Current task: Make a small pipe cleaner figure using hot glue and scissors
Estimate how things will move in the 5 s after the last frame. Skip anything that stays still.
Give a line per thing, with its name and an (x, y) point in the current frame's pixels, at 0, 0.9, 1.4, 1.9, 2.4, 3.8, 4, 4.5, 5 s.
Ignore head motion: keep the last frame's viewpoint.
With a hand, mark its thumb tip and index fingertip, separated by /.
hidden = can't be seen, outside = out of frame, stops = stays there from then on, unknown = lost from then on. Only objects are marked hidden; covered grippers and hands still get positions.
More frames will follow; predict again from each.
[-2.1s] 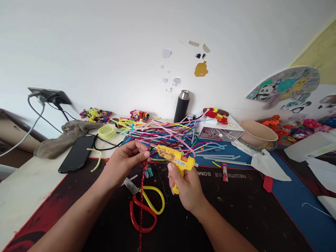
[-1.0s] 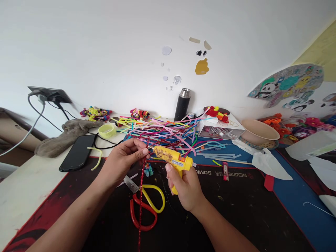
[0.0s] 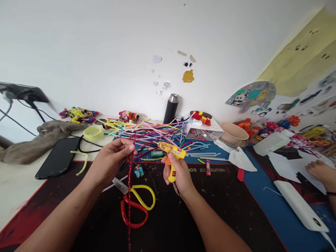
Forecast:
yellow hot glue gun: (173, 153) (197, 175) stops
red glitter pipe cleaner: (129, 196) (125, 208) (122, 213) (122, 225) (135, 211) (164, 195) (156, 189) (163, 194) (165, 194)
teal folded pipe cleaner figure: (139, 171) (139, 171) (139, 171) (139, 171) (139, 171) (139, 151) (139, 149) (141, 154) (143, 154)
left hand: (139, 147)/(132, 147) (143, 156)/(138, 150) (143, 156)/(137, 152) (149, 163)/(142, 158) (149, 163)/(142, 160) (146, 151)/(142, 156) (143, 149)/(141, 152) (146, 153)/(146, 151) (147, 151)/(149, 147)
right hand: (169, 151)/(162, 163) (196, 165)/(189, 177) (197, 169)/(189, 185) (173, 185)/(175, 192) (144, 163)/(139, 175) (149, 154)/(152, 164) (140, 158)/(145, 166) (148, 164)/(154, 171) (150, 163)/(155, 170)

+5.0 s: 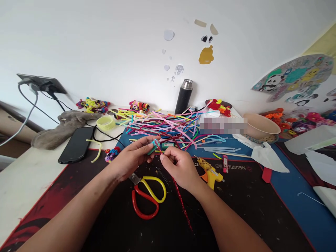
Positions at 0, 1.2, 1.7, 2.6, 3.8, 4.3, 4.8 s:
red glitter pipe cleaner: (177, 190) (176, 192) (176, 193) (175, 194) (179, 192) (186, 191) (186, 191)
teal folded pipe cleaner figure: (153, 146) (151, 150) (150, 150) (150, 151) (148, 151) (151, 152) (150, 153)
right hand: (160, 156)/(167, 164) (159, 159)/(164, 166) (159, 160)/(164, 168) (158, 161)/(163, 168) (158, 156)/(160, 161) stops

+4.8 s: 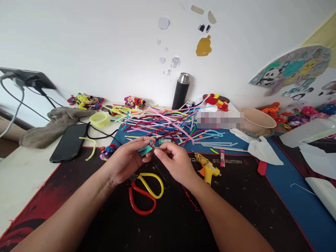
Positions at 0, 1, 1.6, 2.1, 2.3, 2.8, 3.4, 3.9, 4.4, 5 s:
left hand: (152, 141)/(155, 140) (153, 144)/(155, 142) (153, 146)/(152, 141) (152, 146)/(152, 141) (152, 146)/(152, 141) (154, 142)/(154, 146) (160, 151)/(155, 135) (158, 154)/(155, 141) (156, 149)/(157, 140) (156, 149)/(154, 142)
right hand: (155, 150)/(157, 155) (152, 151)/(158, 156) (152, 153)/(156, 151) (152, 153)/(150, 146) (152, 154)/(150, 147) (153, 152)/(150, 148) (158, 144)/(157, 145) stops

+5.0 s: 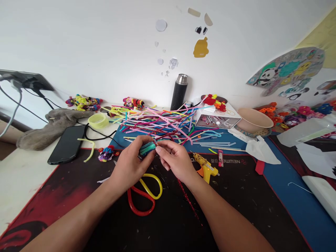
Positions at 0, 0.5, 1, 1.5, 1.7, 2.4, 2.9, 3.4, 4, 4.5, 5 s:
red glitter pipe cleaner: (181, 186) (180, 185) (179, 184) (179, 183) (178, 182) (178, 182) (179, 183) (175, 185) (166, 198) (159, 200) (142, 206)
teal folded pipe cleaner figure: (148, 148) (145, 144) (145, 144) (146, 144) (146, 144) (148, 145) (145, 144) (139, 139) (140, 141) (143, 146) (141, 144)
left hand: (154, 149)/(153, 143) (154, 144)/(150, 139) (156, 143)/(151, 139) (159, 144)/(153, 144) (158, 145)/(151, 150) (155, 146)/(151, 155) (155, 145)/(151, 146) (150, 139)/(145, 139) (151, 143)/(148, 143) (149, 144)/(146, 147) (146, 142)/(143, 144)
right hand: (155, 147)/(154, 146) (155, 146)/(155, 151) (154, 146)/(155, 153) (154, 146)/(157, 155) (154, 146)/(157, 156) (152, 148)/(156, 148) (153, 147)/(155, 149) (150, 148)/(153, 156) (150, 155)/(144, 162) (184, 177)/(183, 180) (202, 173)/(209, 183)

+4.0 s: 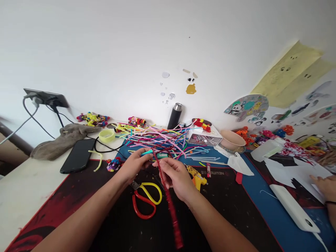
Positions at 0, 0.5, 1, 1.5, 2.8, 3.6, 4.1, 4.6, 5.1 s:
yellow hot glue gun: (196, 176) (196, 176) (197, 178) (197, 178) (186, 177) (183, 176) (182, 178) (182, 177) (181, 175)
red glitter pipe cleaner: (168, 196) (161, 201) (148, 206) (147, 209) (145, 211) (161, 204) (166, 203) stops
teal folded pipe cleaner figure: (148, 153) (150, 156) (149, 154) hidden (152, 159) (153, 155) (154, 159) stops
left hand: (157, 154)/(153, 154) (155, 154)/(151, 158) (153, 153)/(150, 155) (154, 155)/(153, 157) (157, 157)/(153, 159) (161, 158)/(153, 160) (164, 160)/(159, 163) (165, 163)/(162, 160) (164, 162)/(161, 160)
right hand: (159, 161)/(152, 168) (182, 179)/(180, 184) (194, 182)/(200, 192) (197, 182)/(201, 190) (181, 185)/(178, 199) (176, 184)/(171, 181) (176, 178)/(171, 186) (175, 178)/(173, 192) (174, 176)/(176, 199)

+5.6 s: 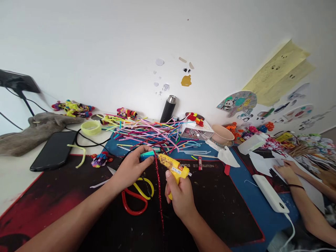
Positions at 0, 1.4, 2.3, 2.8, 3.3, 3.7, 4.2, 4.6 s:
yellow hot glue gun: (174, 168) (174, 168) (174, 170) (174, 170) (192, 169) (189, 170) (190, 172) (188, 173)
red glitter pipe cleaner: (160, 195) (161, 192) (161, 194) (161, 194) (159, 187) stops
right hand: (166, 168)/(169, 191) (164, 169)/(169, 191) (164, 172)/(170, 193) (164, 172)/(170, 195) (186, 165)/(181, 173) (187, 161)/(180, 169) (187, 168)/(192, 189) (191, 171)/(192, 188)

